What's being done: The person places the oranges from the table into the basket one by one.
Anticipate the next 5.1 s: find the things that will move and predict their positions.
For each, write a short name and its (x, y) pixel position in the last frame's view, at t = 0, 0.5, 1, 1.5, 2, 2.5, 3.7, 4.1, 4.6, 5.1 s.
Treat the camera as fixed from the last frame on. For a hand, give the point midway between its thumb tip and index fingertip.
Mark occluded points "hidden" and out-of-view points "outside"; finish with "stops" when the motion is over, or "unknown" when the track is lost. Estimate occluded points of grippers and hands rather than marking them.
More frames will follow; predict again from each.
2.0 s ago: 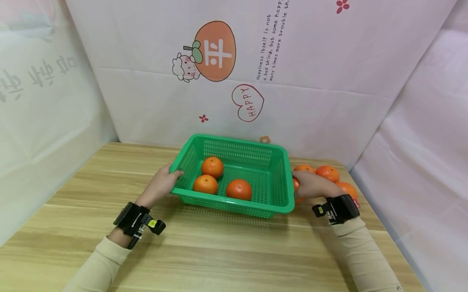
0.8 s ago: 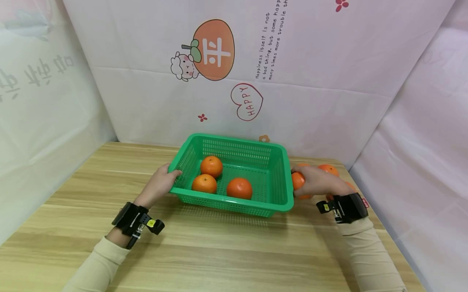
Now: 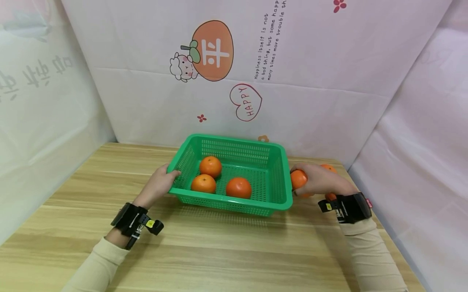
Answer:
round orange: (300, 179) (300, 178) (301, 177) (301, 175) (299, 173) (296, 171) (270, 162) (258, 157) (247, 154) (234, 148)
right hand: (298, 187) (300, 186) (298, 185) (296, 182) (294, 178) (290, 175) (265, 166) (254, 162) (244, 158) (231, 154)

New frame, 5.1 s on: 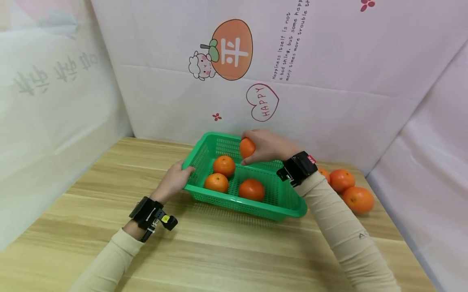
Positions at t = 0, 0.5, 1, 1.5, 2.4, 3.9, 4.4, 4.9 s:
round orange: (249, 148) (236, 153) (237, 155) (245, 159) (250, 166) (246, 168) stops
right hand: (246, 154) (234, 159) (235, 159) (242, 162) (246, 167) (242, 171) (244, 167) (249, 159)

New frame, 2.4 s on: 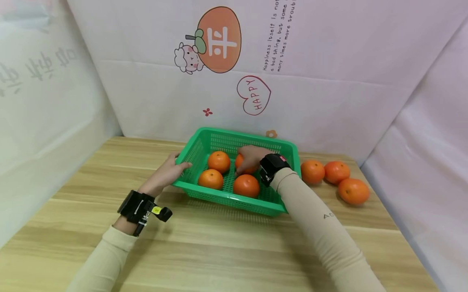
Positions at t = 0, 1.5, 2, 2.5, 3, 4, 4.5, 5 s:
right hand: (240, 164) (235, 168) (236, 164) (241, 156) (244, 147) (267, 135) (281, 132) (302, 135)

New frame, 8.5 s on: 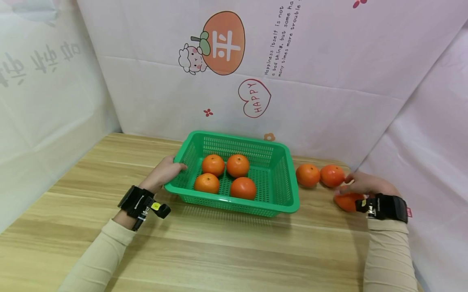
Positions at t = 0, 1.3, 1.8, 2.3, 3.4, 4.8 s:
large orange: (350, 200) (347, 198) (346, 198) (346, 198) (348, 188) (346, 178)

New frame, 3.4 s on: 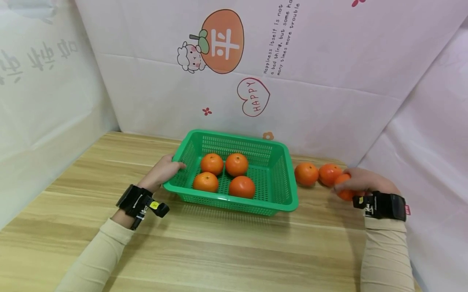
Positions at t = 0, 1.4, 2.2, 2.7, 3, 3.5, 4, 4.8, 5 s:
large orange: (347, 187) (344, 177) (341, 174) (337, 173) (336, 173) (335, 171) (328, 172) (321, 171) (318, 170)
right hand: (336, 186) (335, 179) (333, 176) (331, 176) (329, 176) (327, 176) (322, 175) (316, 175) (313, 174)

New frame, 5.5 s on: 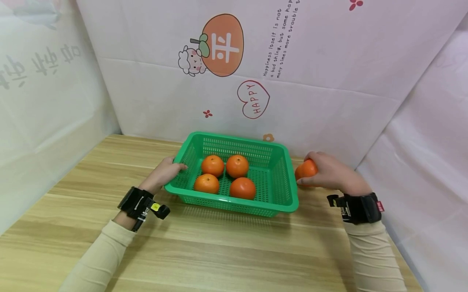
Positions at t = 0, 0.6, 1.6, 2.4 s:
large orange: (312, 171) (310, 171) (303, 171) (302, 170)
right hand: (306, 176) (305, 175) (298, 176) (297, 174)

